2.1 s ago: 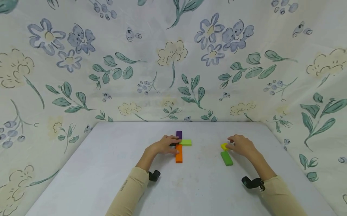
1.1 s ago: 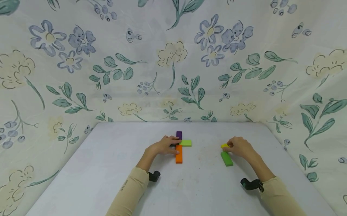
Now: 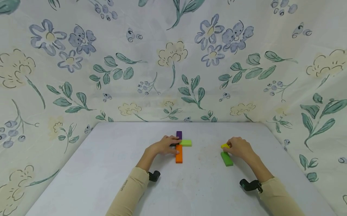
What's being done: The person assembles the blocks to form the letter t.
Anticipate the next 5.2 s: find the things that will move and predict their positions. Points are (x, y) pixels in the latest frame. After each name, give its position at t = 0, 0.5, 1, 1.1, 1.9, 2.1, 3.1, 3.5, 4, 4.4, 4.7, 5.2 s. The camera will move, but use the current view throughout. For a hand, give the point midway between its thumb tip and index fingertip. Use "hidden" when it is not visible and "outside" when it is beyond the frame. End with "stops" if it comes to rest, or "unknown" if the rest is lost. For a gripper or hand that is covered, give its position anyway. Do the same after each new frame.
small yellow block: (226, 146) (226, 145) (224, 144) (223, 144) (215, 147) (214, 148) (205, 153) (201, 156) (199, 158) (195, 161) (192, 162) (187, 164)
right hand: (221, 148) (221, 147) (219, 146) (219, 146) (211, 149) (209, 149) (199, 155) (196, 157) (193, 159) (189, 162) (187, 164) (182, 166)

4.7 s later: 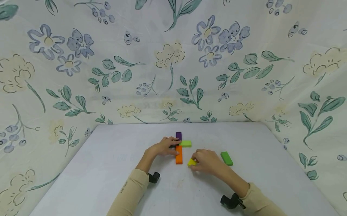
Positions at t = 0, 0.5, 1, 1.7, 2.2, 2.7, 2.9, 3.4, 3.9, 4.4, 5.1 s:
small yellow block: (192, 163) (187, 165) (184, 167) stops
right hand: (186, 164) (182, 167) (179, 169) (178, 169) (177, 168) (178, 169) (178, 169) (177, 169) (179, 166) (187, 164) (203, 156)

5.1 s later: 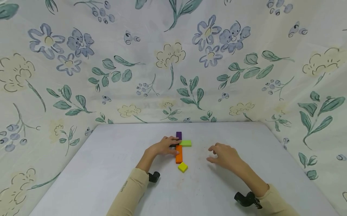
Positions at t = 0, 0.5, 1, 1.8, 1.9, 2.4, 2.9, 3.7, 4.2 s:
green rectangular block: (227, 158) (227, 158) (226, 157) (226, 157) (226, 157) (225, 157) (221, 156) (215, 157) (211, 158)
right hand: (204, 156) (217, 154) (220, 157) (220, 157) (220, 157) (220, 157) (216, 157) (210, 158) (206, 159)

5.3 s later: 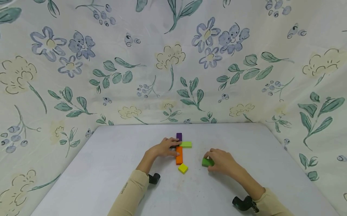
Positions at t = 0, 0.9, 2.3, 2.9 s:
green rectangular block: (208, 163) (201, 166) (195, 171) hidden
right hand: (201, 164) (194, 168) (187, 173) unknown

